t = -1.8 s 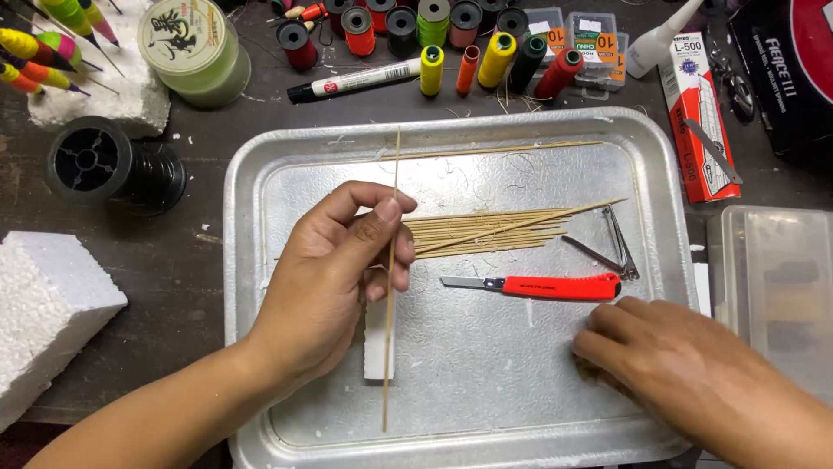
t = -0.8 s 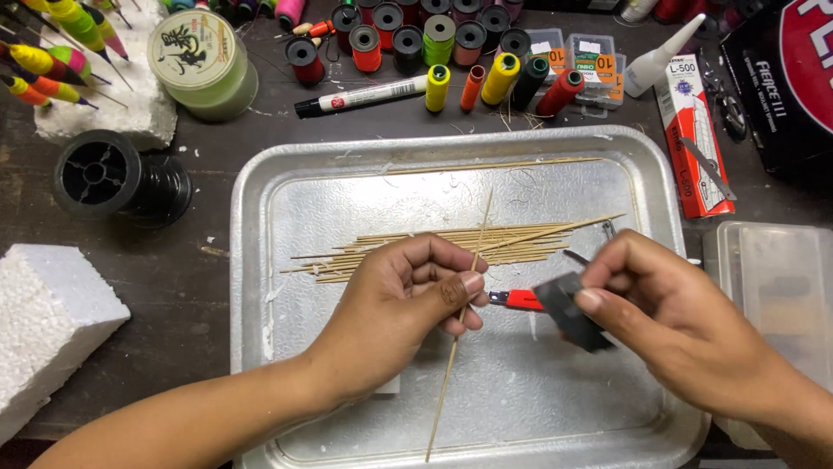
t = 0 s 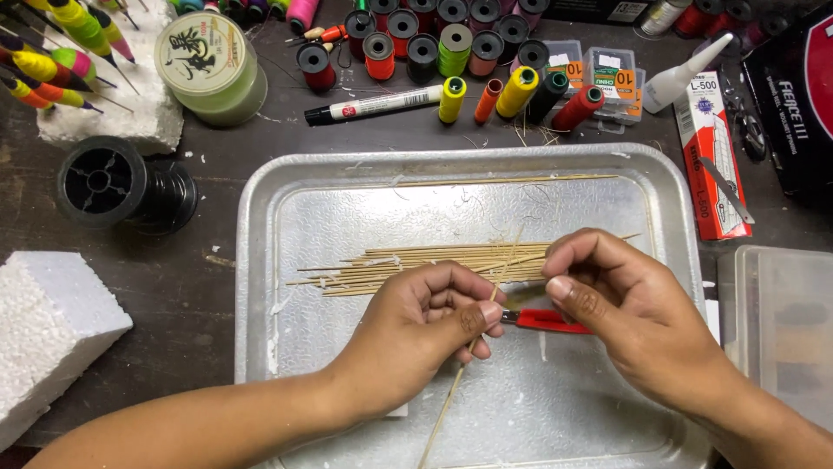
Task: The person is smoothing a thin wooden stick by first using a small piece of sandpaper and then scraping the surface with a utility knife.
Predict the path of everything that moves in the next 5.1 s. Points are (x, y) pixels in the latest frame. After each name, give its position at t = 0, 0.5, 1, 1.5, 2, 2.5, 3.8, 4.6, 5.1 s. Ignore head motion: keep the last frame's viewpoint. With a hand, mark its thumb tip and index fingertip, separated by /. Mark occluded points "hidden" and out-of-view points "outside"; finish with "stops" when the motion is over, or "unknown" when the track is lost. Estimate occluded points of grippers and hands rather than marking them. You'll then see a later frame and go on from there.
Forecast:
thin wooden stick: (470, 349) (477, 344) (477, 346) (468, 368) (470, 369) (479, 360) (482, 364) (474, 370) (478, 370)
small piece of sandpaper: (547, 289) (536, 303) (534, 314) (530, 313) (528, 307) (510, 298) (507, 308) (503, 318) (507, 315)
left hand: (498, 311)/(495, 304) (500, 311)/(495, 310) (500, 316)/(493, 308) (508, 338)/(484, 342) (509, 345)/(488, 349) (509, 352)/(485, 355) (504, 342)/(497, 357) (497, 337)/(509, 354) (496, 339)/(510, 357)
right hand: (552, 287)/(547, 278) (543, 291)/(541, 283) (528, 318)/(522, 307) (516, 314)/(543, 309) (519, 304)/(550, 309) (517, 303)/(559, 310) (517, 315)/(566, 326) (518, 321)/(565, 335) (523, 319)/(573, 333)

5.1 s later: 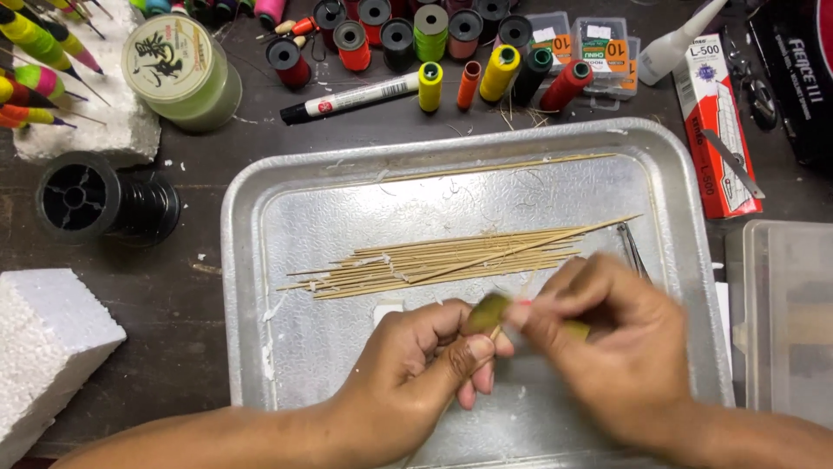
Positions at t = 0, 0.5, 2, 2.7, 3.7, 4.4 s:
thin wooden stick: (471, 373) (469, 375) (462, 365) (460, 367) (469, 362) (463, 352)
small piece of sandpaper: (500, 314) (498, 318) (493, 306) (492, 302) (493, 297) (565, 222)
left hand: (488, 340)/(505, 357) (487, 338)/(500, 361) (496, 351)/(457, 352) (496, 355)/(469, 356) (485, 334)/(503, 348) (475, 318)/(498, 342)
right hand: (517, 316)/(569, 330) (515, 321)/(567, 335) (509, 312)/(562, 330) (504, 310)/(561, 333) (508, 304)/(563, 323) (587, 229)/(641, 244)

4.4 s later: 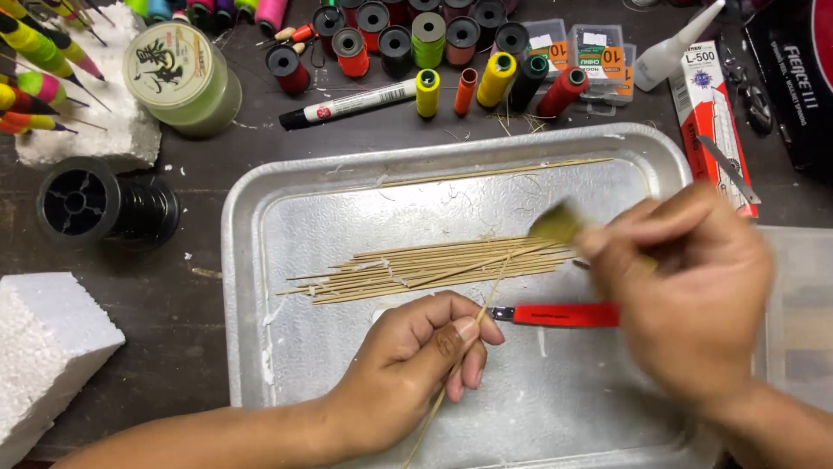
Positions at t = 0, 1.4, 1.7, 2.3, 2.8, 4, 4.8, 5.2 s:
thin wooden stick: (461, 356) (461, 380) (463, 383) (461, 375) (454, 374) (454, 349) (583, 313) (506, 388)
small piece of sandpaper: (562, 225) (479, 321) (474, 323) (499, 295) (549, 366) hidden (591, 396) (591, 396)
left hand: (472, 321)/(496, 346) (481, 343)/(495, 372) (484, 342)/(499, 372) (479, 336)/(494, 373) (476, 322)/(496, 339) (454, 303)/(458, 310) (301, 301)/(272, 336) (499, 389)/(497, 357)
right hand: (583, 232)/(638, 247) (493, 331)/(547, 349) (500, 321)/(556, 346) (524, 286)/(566, 302) (568, 361)/(580, 358) (489, 363)/(463, 350) (619, 310)/(610, 298) (554, 344)/(547, 337)

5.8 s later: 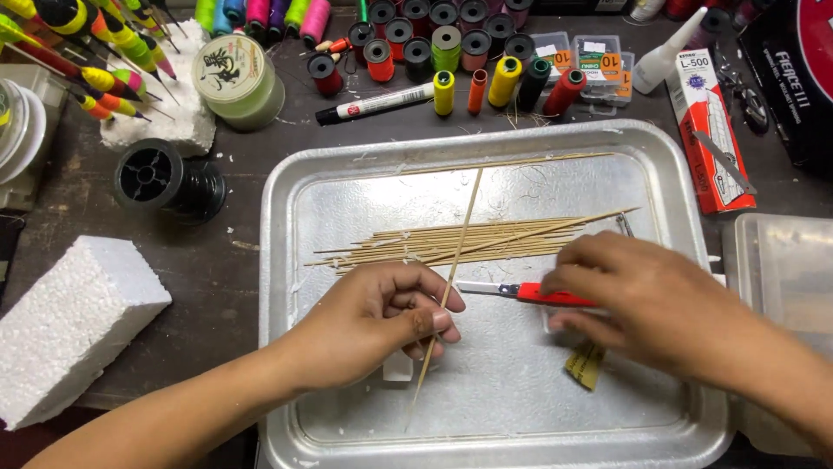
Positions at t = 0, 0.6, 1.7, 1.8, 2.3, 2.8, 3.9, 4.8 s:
thin wooden stick: (445, 298) (430, 301) (488, 295) (480, 284) (470, 276) (474, 273) (473, 278) (463, 277)
red utility knife: (544, 293) (556, 271) (614, 217) (614, 211) (544, 250) (532, 260) (519, 273) (512, 265)
left hand: (449, 310)/(459, 313) (434, 319)/(442, 319) (494, 285)/(510, 304) (486, 269)/(500, 289) (477, 264)/(483, 276) (480, 269)/(490, 281) (483, 284)/(476, 293) (474, 273)/(460, 296)
right hand: (556, 320)/(555, 291) (552, 284)/(542, 261) (587, 207)/(559, 200) (584, 216)/(562, 214) (534, 257)/(513, 230) (523, 265)/(509, 251) (511, 272)/(501, 265) (501, 265)/(507, 255)

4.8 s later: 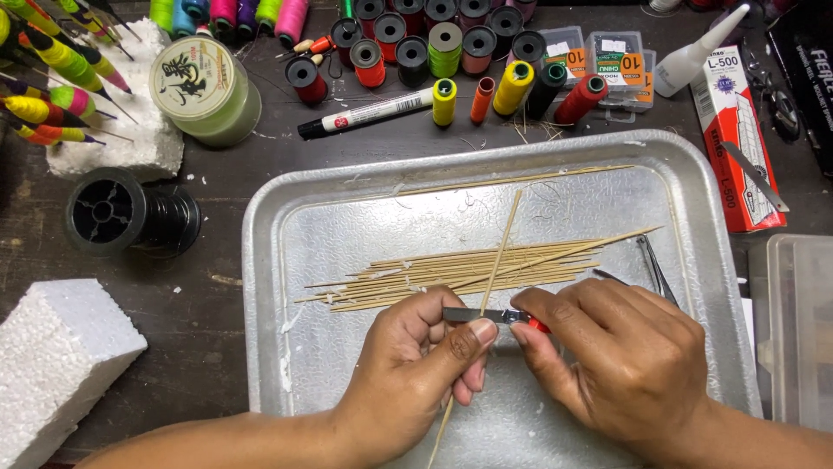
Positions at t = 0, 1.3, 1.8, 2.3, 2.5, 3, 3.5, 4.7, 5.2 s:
thin wooden stick: (476, 331) (485, 328) (488, 330) (484, 328) (480, 328) (475, 336) (483, 328) (490, 332) (491, 323)
red utility knife: (534, 322) (544, 323) (547, 327) (541, 323) (537, 319) (539, 311) (552, 305) (564, 285) (543, 327)
left hand: (489, 328)/(474, 353) (494, 325)/(495, 340) (496, 331)/(494, 348) (493, 330)/(495, 349) (486, 326)/(494, 344) (485, 327)/(481, 355) (486, 316)/(499, 334) (489, 341)/(492, 357) (492, 336)/(488, 349)
right hand: (521, 322)/(526, 305) (531, 326)/(516, 320) (531, 330)/(519, 323) (530, 322)/(526, 314) (528, 320)/(527, 309) (525, 312)/(535, 292) (532, 304)/(526, 322) (551, 290)/(557, 275) (527, 330)/(520, 328)

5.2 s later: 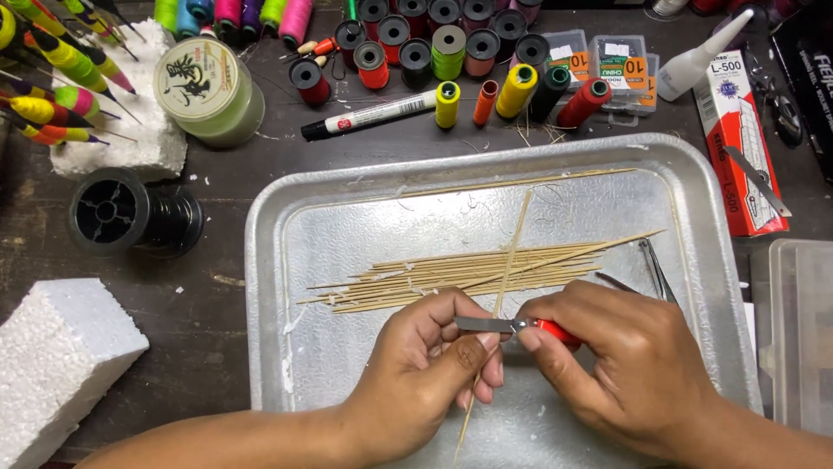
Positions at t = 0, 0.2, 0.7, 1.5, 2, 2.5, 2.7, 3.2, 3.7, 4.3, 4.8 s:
thin wooden stick: (495, 326) (496, 330) (490, 331) (485, 334) (493, 332) (484, 334) (480, 336) (482, 336) (487, 330) (492, 332) (490, 337)
red utility knife: (547, 330) (545, 334) (540, 334) (536, 326) (543, 335) (536, 330) (531, 326) (548, 311) (542, 330) (543, 324) (555, 310)
left hand: (495, 339)/(492, 351) (494, 344)/(495, 352) (498, 342)/(487, 353) (491, 334)/(480, 355) (501, 345)/(484, 360) (492, 338)/(478, 360) (489, 333)/(474, 362) (483, 327)/(492, 347) (493, 336)/(484, 349) (493, 341)/(497, 345) (499, 340)/(486, 353)
right hand: (531, 333)/(523, 331) (528, 337)/(522, 336) (529, 335)/(527, 330) (519, 323)/(526, 311) (529, 338)/(526, 334) (523, 326)/(527, 320) (515, 326)/(527, 312) (530, 313)/(523, 312) (526, 331)/(524, 330) (527, 321)/(533, 317) (541, 312)/(542, 304)

